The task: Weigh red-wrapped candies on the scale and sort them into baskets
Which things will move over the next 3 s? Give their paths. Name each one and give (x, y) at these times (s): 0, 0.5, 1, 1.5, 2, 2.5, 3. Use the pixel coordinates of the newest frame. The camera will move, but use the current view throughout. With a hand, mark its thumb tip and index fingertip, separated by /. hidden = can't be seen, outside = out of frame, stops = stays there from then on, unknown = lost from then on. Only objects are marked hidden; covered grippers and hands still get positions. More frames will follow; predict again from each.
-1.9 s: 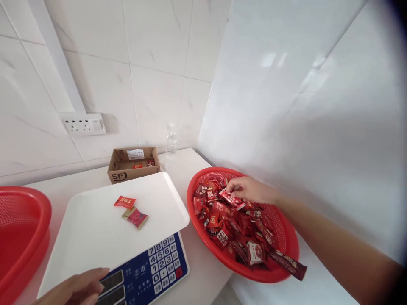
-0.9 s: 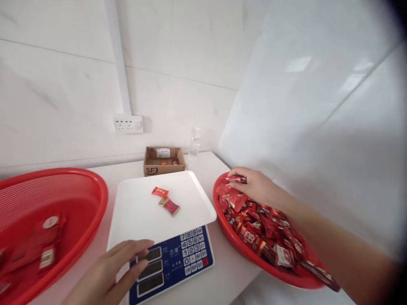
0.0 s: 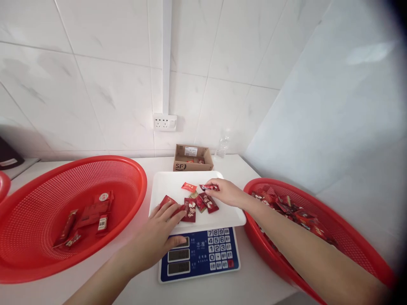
red and white patterned candy: (209, 187) (183, 193) stops
left hand: (184, 236)/(188, 212) (175, 213)/(174, 189) (158, 233)/(159, 218) (147, 269)/(150, 248) (177, 228)/(175, 206) (120, 251)/(131, 236) (126, 276)/(135, 273)
right hand: (206, 190)/(205, 190) (209, 202)/(203, 189) (247, 290)/(237, 274) (229, 260)/(220, 247) (204, 212)/(206, 199) (239, 238)/(233, 223) (239, 247)/(231, 236)

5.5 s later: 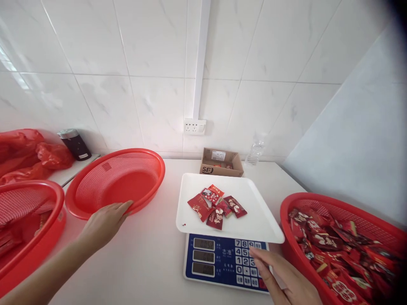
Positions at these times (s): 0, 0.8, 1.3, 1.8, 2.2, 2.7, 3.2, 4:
pink and gold candy: (224, 207) (224, 207) (224, 207) (224, 207) (224, 207) (224, 207) (229, 199) hidden
wide red packet with gold print: (200, 206) (200, 206) (200, 206) (206, 205) (204, 192) (185, 194) (162, 197) (162, 197)
dark red candy packet: (216, 218) (216, 218) (216, 218) (216, 218) (216, 218) (216, 218) (216, 218) (210, 197)
dark red candy packet: (235, 207) (234, 206) (235, 202) (240, 208) (243, 209) (246, 210) (249, 215) (223, 212)
red plastic basket: (118, 184) (138, 189) stops
left hand: (126, 211)/(131, 206) (126, 240)/(134, 216) (186, 229)/(194, 218) (203, 216)/(217, 195) (205, 199)/(204, 190) (215, 196)/(212, 179) (234, 205)/(232, 197) (226, 198)/(220, 191)

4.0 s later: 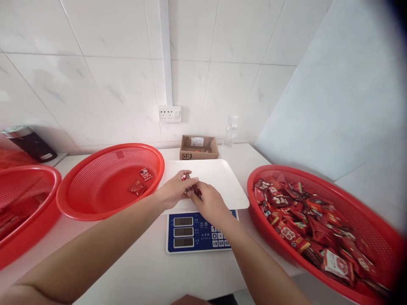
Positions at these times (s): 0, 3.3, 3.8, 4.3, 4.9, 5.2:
dark red candy packet: hidden hidden hidden hidden (198, 188) (188, 192)
red jujube snack packet: hidden (268, 187) (267, 187) (279, 183) (212, 193) (209, 183)
right hand: (192, 190)/(190, 191) (264, 184)/(272, 187) (264, 184)/(270, 187) (272, 174)/(277, 179) (202, 185)/(204, 185) (203, 176)/(202, 173)

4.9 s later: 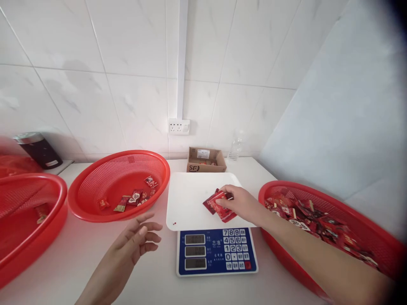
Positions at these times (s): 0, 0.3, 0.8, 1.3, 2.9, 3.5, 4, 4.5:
dark red candy packet: (212, 202) (201, 206) (204, 202) (196, 203) (192, 203) stops
red jujube snack packet: (224, 208) (220, 197) (218, 208) (209, 202) (211, 209) stops
left hand: (144, 223)/(152, 215) (164, 237)/(171, 230) (207, 222)/(211, 209) (194, 215)/(196, 204) unknown
right hand: (217, 200)/(217, 199) (216, 190)/(215, 186) (216, 213)/(208, 203) (210, 213)/(199, 202) (300, 215)/(290, 200) (308, 228)/(293, 217) (289, 200)/(286, 202) (289, 193)/(285, 189)

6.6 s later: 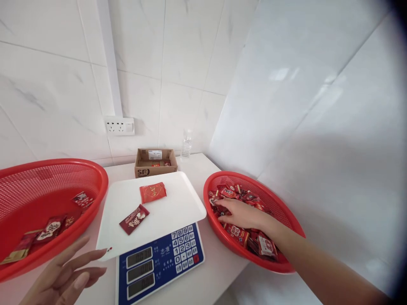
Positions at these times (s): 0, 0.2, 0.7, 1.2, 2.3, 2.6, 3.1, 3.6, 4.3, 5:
dark red candy packet: hidden hidden hidden (216, 184) (122, 247) (149, 226) (153, 229) (154, 215) stops
shiny red and black candy: hidden hidden hidden (229, 185) (184, 213) (191, 223) (195, 230) (197, 229) (150, 252) (156, 205)
right hand: (221, 215)/(214, 203) (222, 212)/(215, 208) (220, 210)/(211, 192) (217, 186)/(215, 187) (178, 209)/(177, 209) (184, 221)/(182, 219) (187, 229)/(184, 229) (191, 229)/(187, 222) (156, 265)/(147, 245) (165, 206)/(161, 198)

